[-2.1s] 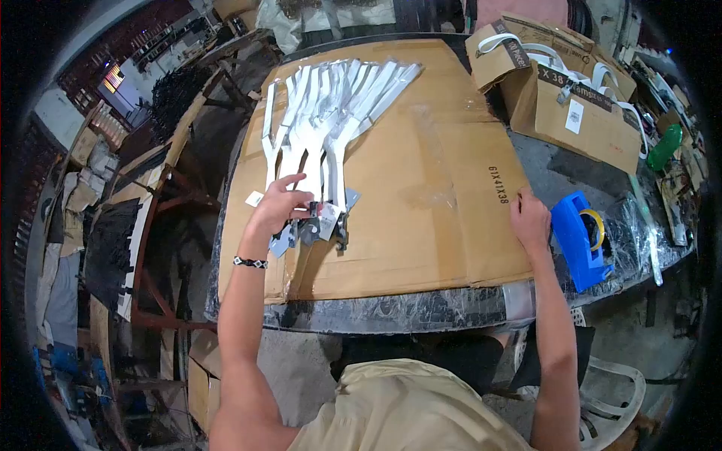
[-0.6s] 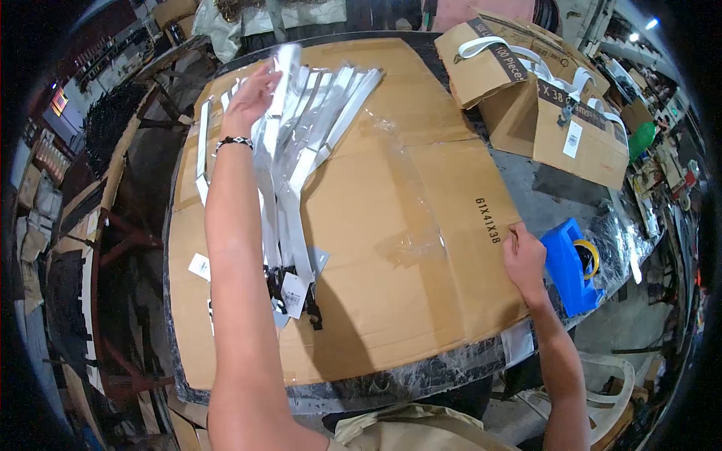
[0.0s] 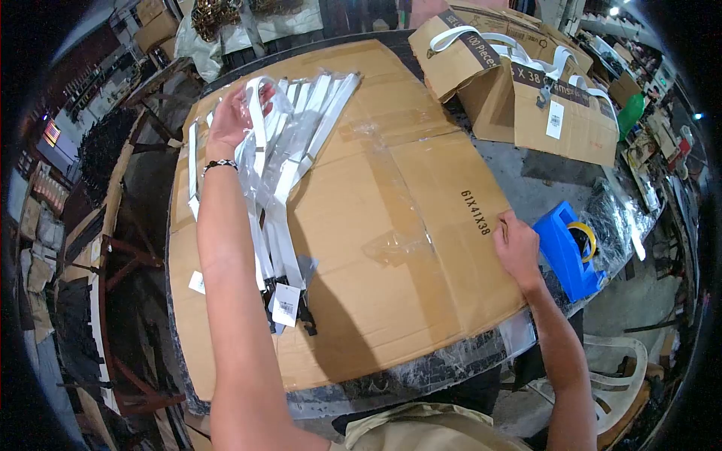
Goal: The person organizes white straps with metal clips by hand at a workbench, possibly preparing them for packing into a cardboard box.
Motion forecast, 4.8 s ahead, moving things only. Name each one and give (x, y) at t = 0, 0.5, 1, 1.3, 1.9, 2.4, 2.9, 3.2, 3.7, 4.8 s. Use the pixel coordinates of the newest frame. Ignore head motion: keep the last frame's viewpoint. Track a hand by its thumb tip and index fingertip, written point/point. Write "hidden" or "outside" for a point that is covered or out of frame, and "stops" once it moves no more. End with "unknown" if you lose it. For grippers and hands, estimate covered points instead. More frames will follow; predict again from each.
white suspenders in a clear plastic sleeve: (262, 175) (273, 158) (275, 171) (284, 154) (255, 193) (250, 186) stops
left hand: (248, 85)/(263, 84) (262, 76)/(268, 62) (291, 118)/(290, 107) (297, 117)/(291, 102) (237, 142)/(230, 132) (242, 378)/(216, 362) (248, 376)/(219, 362) (252, 373)/(224, 360) (247, 373)/(232, 360) (246, 376)/(233, 360)
right hand: (502, 225)/(503, 218) (501, 226)/(503, 219) (500, 227)/(503, 219) (499, 225)/(502, 217) (502, 225)/(505, 219) (501, 230)/(501, 221) (502, 229)/(503, 220) (501, 229)/(501, 219) (501, 232)/(504, 225) (505, 241)/(507, 229)

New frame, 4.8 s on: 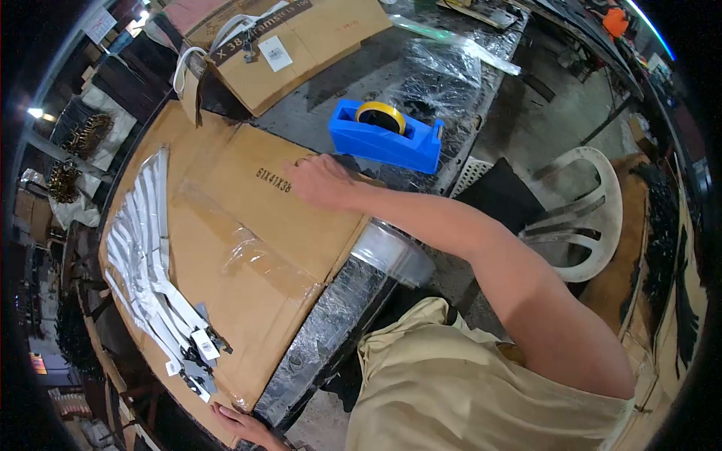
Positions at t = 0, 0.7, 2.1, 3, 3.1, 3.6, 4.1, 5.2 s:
white suspenders with metal clips: hidden hidden outside (242, 26) (243, 28) outside hidden (75, 327)
right hand: (302, 183)/(299, 171) (296, 180)/(293, 170) outside (251, 18)/(252, 16) (248, 20)/(249, 18) outside unknown

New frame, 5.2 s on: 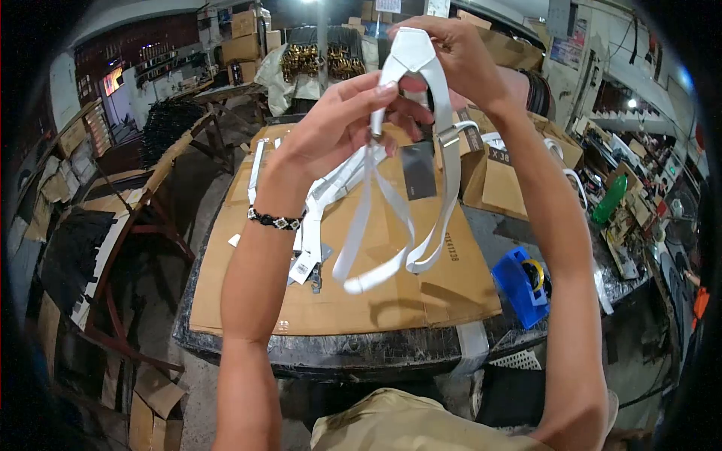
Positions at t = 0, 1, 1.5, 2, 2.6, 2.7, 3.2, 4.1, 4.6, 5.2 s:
white suspenders with metal clips: (412, 158) (424, 160) (418, 174) (414, 184) (382, 213) (363, 216) (341, 289) (384, 349) (381, 326) (384, 323)
left hand: (393, 81)/(417, 95) (445, 34)/(464, 50) unknown
right hand: (409, 37)/(398, 28) (443, 214)/(432, 199) unknown

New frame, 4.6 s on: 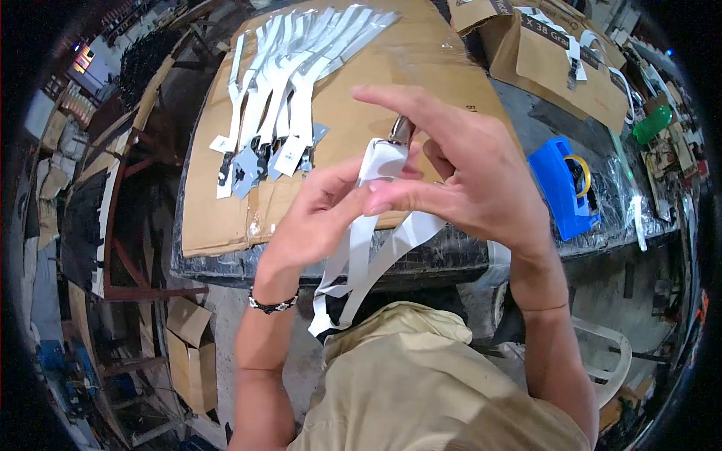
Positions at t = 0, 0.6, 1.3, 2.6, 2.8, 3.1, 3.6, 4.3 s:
white suspenders with metal clips: (367, 242) (379, 231) (388, 237) (388, 237) (397, 239) (397, 238) (388, 249) (377, 256)
left hand: (387, 189)/(405, 162) (413, 189)/(419, 184) (423, 191)/(436, 193) (427, 193)/(436, 183) (437, 202)/(441, 192) (434, 189)/(436, 181) (418, 202)/(421, 198) (413, 218)/(416, 212)
right hand: (373, 202)/(364, 112) (501, 106)/(476, 87) (441, 199)/(446, 169) (473, 164)/(455, 195) (457, 190)/(432, 214) (449, 177)/(421, 178) (441, 181)/(416, 175) (422, 189)/(400, 183)

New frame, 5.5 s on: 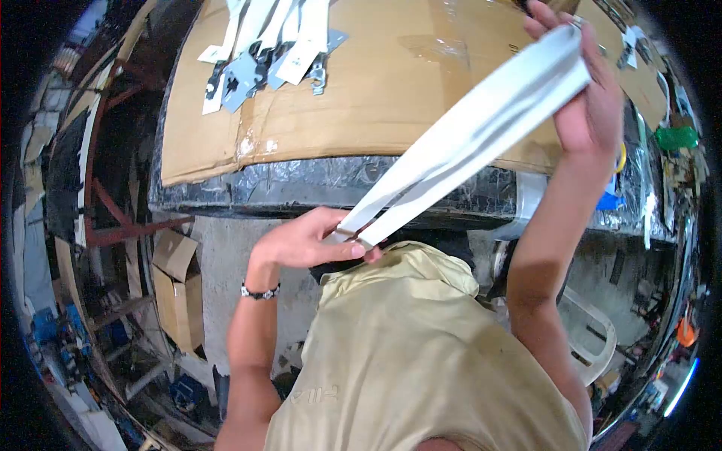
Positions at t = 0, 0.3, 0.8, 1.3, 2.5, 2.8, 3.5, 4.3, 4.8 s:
white suspenders with metal clips: (451, 152) (440, 141) (487, 105) (519, 160) (440, 130) (433, 129) (444, 118) (497, 143) (491, 137)
left hand: (369, 254)/(377, 248) (352, 245)/(365, 257) (360, 221)/(376, 224) (372, 311)/(370, 324) (362, 236)/(362, 268) (359, 227)/(364, 257) (321, 254)/(311, 243) (524, 56)/(521, 57) (532, 65)/(521, 78)
right hand: (594, 30)/(562, 16) (576, 4)/outside (599, 8)/outside (620, 33)/(613, 25) (509, 18)/(500, 23) (496, 24)/(481, 27) (519, 4)/(500, 8) (564, 5)/outside (584, 17)/outside

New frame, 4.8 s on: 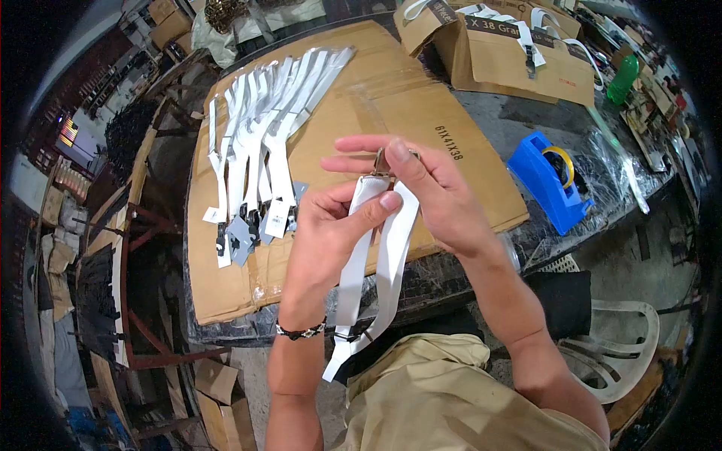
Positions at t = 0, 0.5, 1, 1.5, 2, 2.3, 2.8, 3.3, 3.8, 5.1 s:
white suspenders with metal clips: (370, 271) (366, 275) (368, 279) (380, 273) (371, 271) (378, 273) (382, 276) (382, 279) (386, 284) (419, 247)
left hand: (393, 195)/(395, 204) (383, 200)/(383, 183) (381, 208)/(383, 199) (391, 193)/(390, 180) (368, 176)/(388, 173) (380, 183)/(400, 182) (393, 200)/(401, 207) (396, 207)/(397, 219) (407, 223)/(407, 222) (384, 338)/(398, 335)
right hand: (394, 142)/(347, 140) (397, 174)/(388, 162) (407, 180)/(400, 210) (404, 182)/(391, 186) (411, 175)/(397, 172) (411, 184)/(394, 179) (412, 188)/(393, 178) (410, 195)/(388, 186) (410, 199)/(389, 186) (489, 85)/(464, 90)

